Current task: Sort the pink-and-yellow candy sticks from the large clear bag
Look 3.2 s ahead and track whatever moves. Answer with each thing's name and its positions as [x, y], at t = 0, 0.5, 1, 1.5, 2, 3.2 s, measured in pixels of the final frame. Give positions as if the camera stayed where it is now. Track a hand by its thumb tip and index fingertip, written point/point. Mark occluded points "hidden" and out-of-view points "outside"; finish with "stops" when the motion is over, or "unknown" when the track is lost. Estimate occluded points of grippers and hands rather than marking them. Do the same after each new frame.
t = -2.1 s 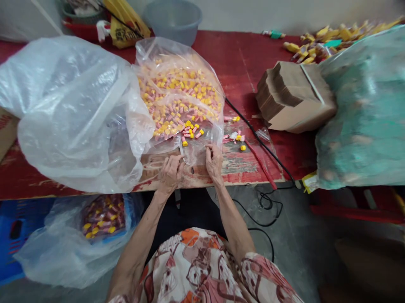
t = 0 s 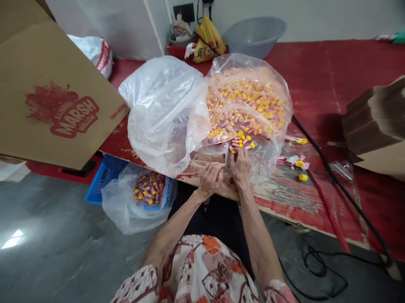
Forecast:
pink-and-yellow candy stick: [232, 151] [227, 156] [222, 161] [222, 159] [212, 168] [216, 163]
left hand: [220, 170]/[226, 165] [221, 171]/[230, 165] [220, 170]/[226, 167] [210, 165]/[211, 160] [207, 164]/[205, 162] [214, 168]/[217, 170]
right hand: [232, 150]/[230, 149] [232, 152]/[231, 152] [220, 164]/[216, 161] [218, 160]/[217, 155] [211, 162]/[211, 163] [219, 161]/[217, 161]

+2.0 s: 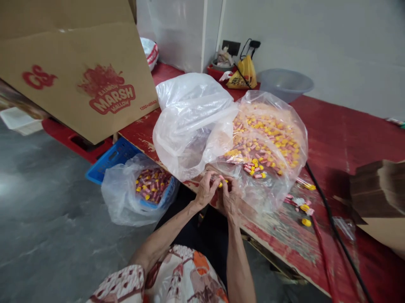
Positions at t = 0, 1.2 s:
left hand: [219, 178]/[217, 176] [224, 184]/[226, 187]
right hand: [224, 177]/[222, 179] [232, 179]/[227, 178]

